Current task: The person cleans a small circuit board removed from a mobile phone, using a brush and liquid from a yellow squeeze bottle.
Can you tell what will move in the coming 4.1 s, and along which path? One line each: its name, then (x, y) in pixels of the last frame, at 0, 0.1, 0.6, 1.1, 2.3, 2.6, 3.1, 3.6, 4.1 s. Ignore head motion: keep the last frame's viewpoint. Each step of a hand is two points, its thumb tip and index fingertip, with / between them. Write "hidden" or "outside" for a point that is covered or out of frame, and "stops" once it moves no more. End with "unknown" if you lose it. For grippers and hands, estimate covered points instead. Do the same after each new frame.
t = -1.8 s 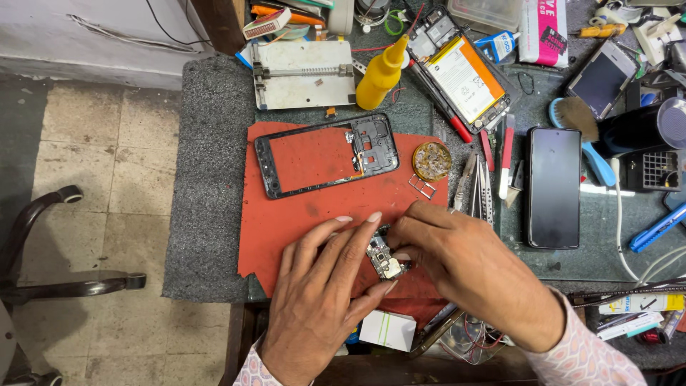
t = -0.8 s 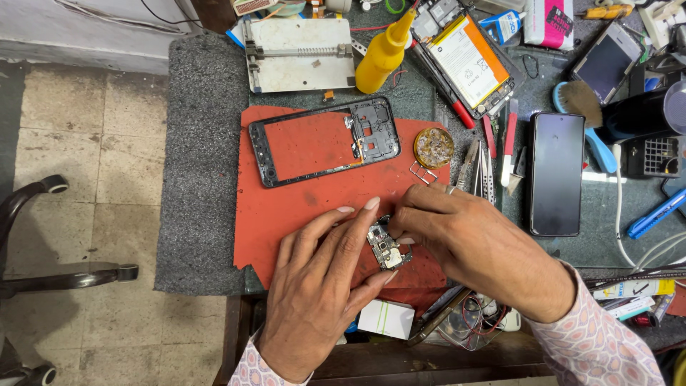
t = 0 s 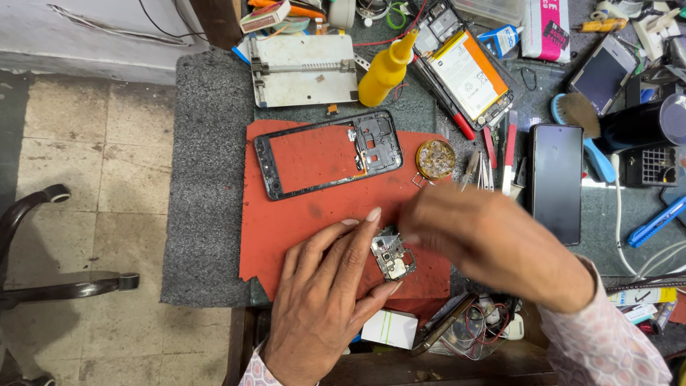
small camera module with orange flex tab: (396, 197) (395, 189) (386, 146) stops
small square silver camera module: hidden hidden hidden hidden (386, 232) (385, 234) (382, 195) (380, 156) (380, 156)
left hand: (397, 289)/(371, 211) (395, 289)/(368, 211) (397, 285)/(372, 212) (393, 288)/(372, 211) (396, 291)/(373, 213) (396, 289)/(369, 210) (398, 293)/(369, 213) (367, 269)/(369, 243) (372, 271)/(379, 238)
right hand: (415, 245)/(412, 231) (408, 187)/(402, 178) (431, 264)/(411, 244) (423, 288)/(399, 249) (411, 242)/(397, 230) (412, 240)/(397, 226) (416, 198)/(406, 186) (437, 227)/(439, 209) (403, 282)/(421, 243)

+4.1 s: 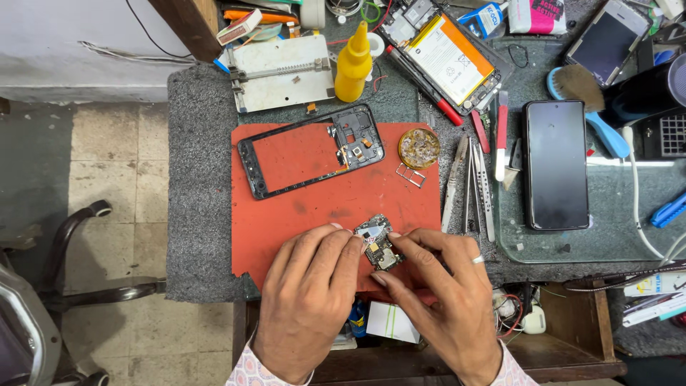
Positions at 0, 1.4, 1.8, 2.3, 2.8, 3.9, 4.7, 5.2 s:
small phone circuit board: (378, 243) (384, 240) (378, 244) (369, 254) (351, 244) (355, 240) (360, 239) (364, 241)
long metal tweezers: (468, 188) (468, 188) (468, 188) (468, 188) (470, 188) (444, 212) (438, 202) (441, 209)
small bluish-grey film sticker: (373, 232) (373, 232) (371, 234) (364, 250) (351, 228) (368, 234) stops
left hand: (348, 267)/(352, 233) (350, 175)/(355, 148) (366, 262)/(355, 209) (361, 259)/(351, 237) (389, 277)/(332, 198) (368, 270)/(355, 209) (371, 268)/(357, 213) (372, 265)/(356, 214)
right hand: (384, 277)/(396, 236) (384, 274)/(402, 235) (388, 263)/(400, 222) (446, 231)/(456, 220) (467, 211)/(479, 195) (414, 230)/(434, 209) (406, 223)/(426, 201) (414, 218)/(436, 205)

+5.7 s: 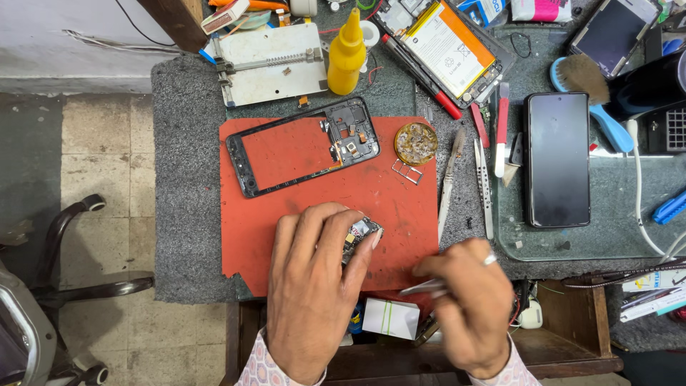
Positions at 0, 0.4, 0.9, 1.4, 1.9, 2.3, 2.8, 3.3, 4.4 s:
small phone circuit board: (361, 239) (366, 233) (357, 242) (357, 242) (353, 239) (349, 240) (349, 243) (365, 237) (349, 250)
long metal tweezers: (434, 285) (399, 315) (399, 317) (401, 318) (402, 309) (401, 311) (401, 314) hidden (539, 222)
small bluish-grey film sticker: (361, 227) (351, 222) (338, 215) (306, 132) hidden hidden hidden hidden hidden
left hand: (373, 242)/(357, 216) (361, 235)/(357, 225) (326, 207)/(324, 208) (307, 144)/(301, 140) (137, 149)/(110, 124) (190, 182)/(182, 165) (194, 229)/(204, 214) (284, 259)/(271, 222) (359, 285)/(353, 210)
right hand: (443, 295)/(425, 267) (402, 278)/(382, 231) (397, 280)/(382, 234) (400, 277)/(385, 233) (404, 264)/(382, 231) (399, 266)/(381, 232) (399, 272)/(382, 237) (464, 320)/(465, 294) (531, 247)/(549, 191)

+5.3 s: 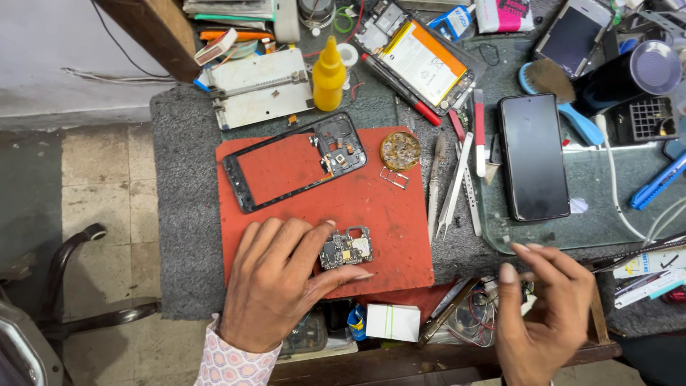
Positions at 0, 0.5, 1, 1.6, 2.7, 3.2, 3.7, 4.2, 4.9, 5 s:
small phone circuit board: (346, 248) (347, 244) (347, 239) (342, 233) stops
grey-white toothbrush: (434, 188) (434, 188) (434, 188) (434, 188) (504, 266) (453, 287) (389, 301) (390, 303) (426, 293) (440, 288)
yellow squeeze bottle: (328, 78) (328, 78) (328, 78) (328, 78) (328, 78) (306, 134) (274, 246) (264, 245) (297, 202) (311, 151)
left hand: (360, 277)/(327, 228) (353, 274)/(330, 218) (346, 264)/(328, 222) (338, 257)/(320, 220) (341, 89)/(288, 16) (334, 152)/(310, 104) (278, 261)/(284, 221) (275, 257)/(289, 230) (313, 225)/(299, 174) (329, 180)/(304, 129)
right hand: (506, 267)/(520, 249) (524, 265)/(533, 254) (490, 247)/(497, 230) (481, 214)/(486, 196) (514, 266)/(495, 231) (469, 288)/(435, 263) (403, 313)/(382, 294) (405, 321)/(385, 297) (446, 309)/(412, 286) (458, 302)/(423, 275)

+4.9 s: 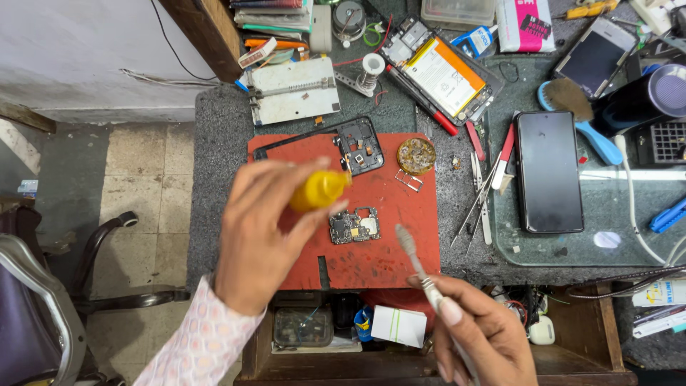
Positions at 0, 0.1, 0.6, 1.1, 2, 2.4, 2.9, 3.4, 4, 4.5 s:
small phone circuit board: (355, 225) (355, 225) (355, 225) (355, 225) (344, 220) (343, 218) (342, 220) (342, 216) (340, 216) (336, 216)
grey-white toothbrush: (433, 295) (447, 292) (461, 292) (459, 297) (395, 254) (391, 253) (397, 265) (397, 251) (387, 250) (395, 263)
yellow squeeze bottle: (317, 191) (334, 146) (401, 94) stops
left hand: (331, 212)/(322, 162) (349, 172)/(330, 123) (413, 117)/(399, 74) (382, 142)/(370, 74) (332, 241)/(318, 206) (332, 238)/(319, 206) (332, 240)/(319, 205) (332, 237)/(320, 202) stops
right hand: (450, 306)/(419, 284) (463, 302)/(431, 275) (475, 298)/(448, 274) (466, 304)/(450, 281) (403, 283)/(391, 242) (400, 282)/(390, 243) (409, 291)/(391, 248) (411, 285)/(396, 242) (402, 282)/(384, 240) (407, 291)/(391, 252)

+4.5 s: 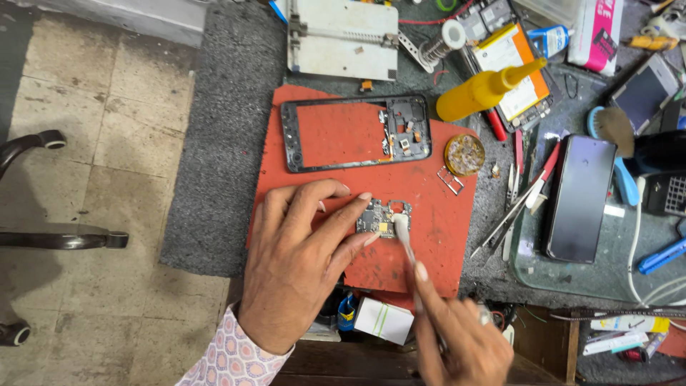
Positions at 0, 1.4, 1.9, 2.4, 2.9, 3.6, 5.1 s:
grey-white toothbrush: (416, 273) (388, 282) (389, 257) (385, 285) (389, 287) (378, 286) (386, 275)
left hand: (370, 242)/(363, 197) (354, 239)/(364, 198) (357, 243)/(365, 204) (356, 240)/(362, 202) (343, 243)/(365, 203) (345, 234)/(350, 175) (340, 230)/(348, 185)
right hand: (425, 305)/(425, 266) (390, 309)/(394, 266) (392, 297)/(396, 254) (392, 316)/(389, 272) (390, 315)/(393, 278) (382, 314)/(380, 273) (395, 304)/(386, 260)

